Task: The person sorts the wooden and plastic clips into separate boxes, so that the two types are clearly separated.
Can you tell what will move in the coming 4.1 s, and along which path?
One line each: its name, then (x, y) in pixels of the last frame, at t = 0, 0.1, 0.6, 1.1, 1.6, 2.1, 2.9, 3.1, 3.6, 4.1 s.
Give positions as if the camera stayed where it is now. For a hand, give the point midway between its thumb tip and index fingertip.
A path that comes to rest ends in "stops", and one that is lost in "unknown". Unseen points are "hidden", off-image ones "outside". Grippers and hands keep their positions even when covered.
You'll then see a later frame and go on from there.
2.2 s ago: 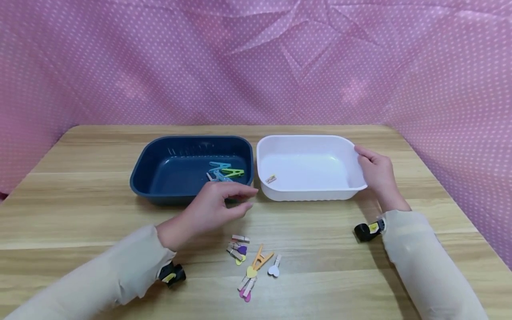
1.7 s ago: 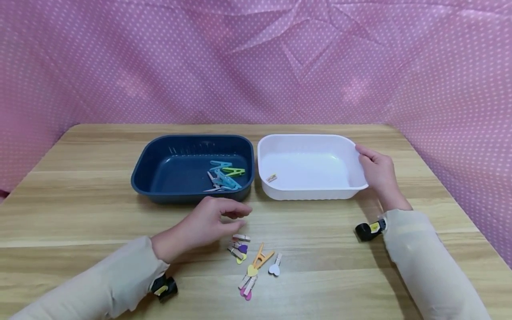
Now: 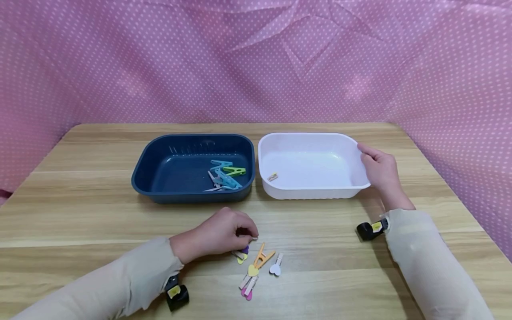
wooden clip with coral heart: (250, 238) (250, 238) (252, 235) (256, 231) (263, 225) (272, 215) (280, 198) (281, 193) (283, 177) (287, 167)
left hand: (252, 238) (252, 238) (253, 236) (257, 231) (263, 223) (270, 213) (278, 196) (279, 192) (280, 177) (284, 165)

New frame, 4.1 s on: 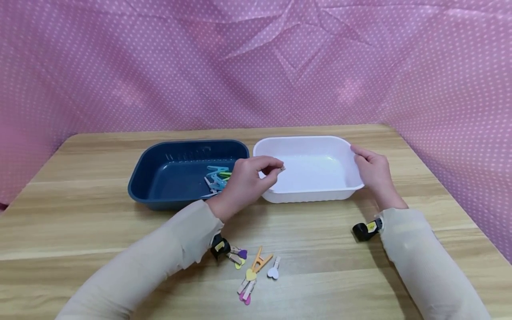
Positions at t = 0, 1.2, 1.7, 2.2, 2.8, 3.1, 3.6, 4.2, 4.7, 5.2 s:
wooden clip with coral heart: (281, 170) (290, 181) stops
wooden clip with purple heart: (239, 252) (239, 252) (239, 252) (239, 252) (239, 252) (239, 252) (239, 252) (243, 251) (244, 251) (247, 245)
left hand: (279, 168) (272, 161) (262, 176) (254, 194) (241, 223) (242, 233) (243, 249) (245, 250) (245, 250) (247, 244)

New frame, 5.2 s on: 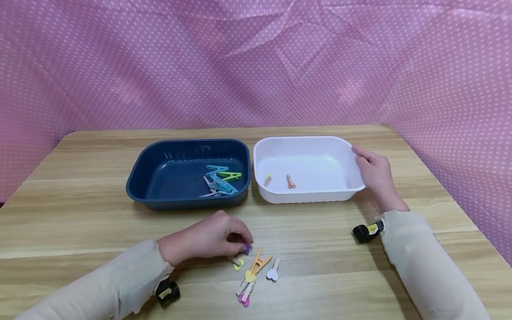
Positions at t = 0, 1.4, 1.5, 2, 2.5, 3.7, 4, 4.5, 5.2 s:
wooden clip with purple heart: (246, 247) (261, 218) (261, 218) (266, 204) (265, 190) (276, 169) (286, 186) stops
left hand: (246, 245) (259, 216) (260, 216) (265, 202) (264, 188) (272, 166) (269, 163) (263, 165) (248, 174)

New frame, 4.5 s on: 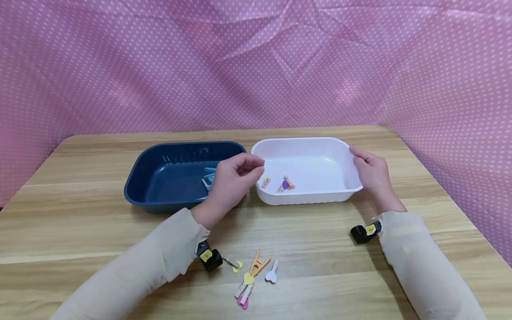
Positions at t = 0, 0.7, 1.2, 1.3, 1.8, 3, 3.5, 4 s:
left hand: (260, 166) (246, 176) (237, 201) (233, 210) (231, 239) (232, 263) stops

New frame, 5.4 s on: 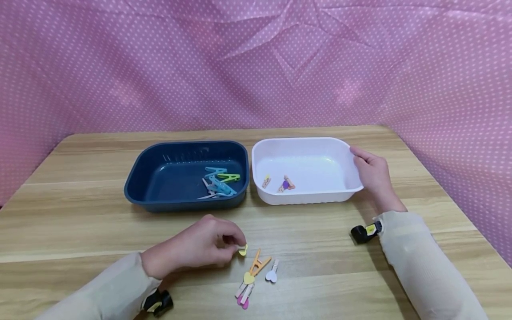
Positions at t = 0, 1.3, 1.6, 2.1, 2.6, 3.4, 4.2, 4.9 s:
wooden clip with yellow heart: (241, 249) (249, 209) (254, 194) (260, 180) (264, 171) (277, 160) (274, 187) (274, 187)
left hand: (235, 248) (244, 210) (248, 195) (253, 180) (259, 172) (271, 160) (269, 157) (271, 177)

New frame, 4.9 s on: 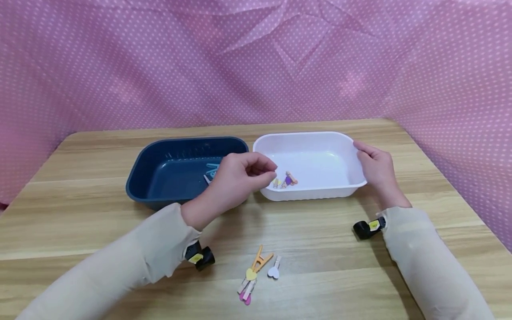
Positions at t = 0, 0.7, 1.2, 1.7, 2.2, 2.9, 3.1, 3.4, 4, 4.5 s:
wooden clip with pale yellow heart: (247, 279) (247, 279) (247, 279) (247, 279) (249, 278) (248, 275) (247, 274) (247, 274) (247, 272) (249, 265)
left hand: (272, 173) (260, 216) (252, 248) (249, 266) (248, 278) (246, 275) (247, 275) (246, 275) (245, 273) (246, 265)

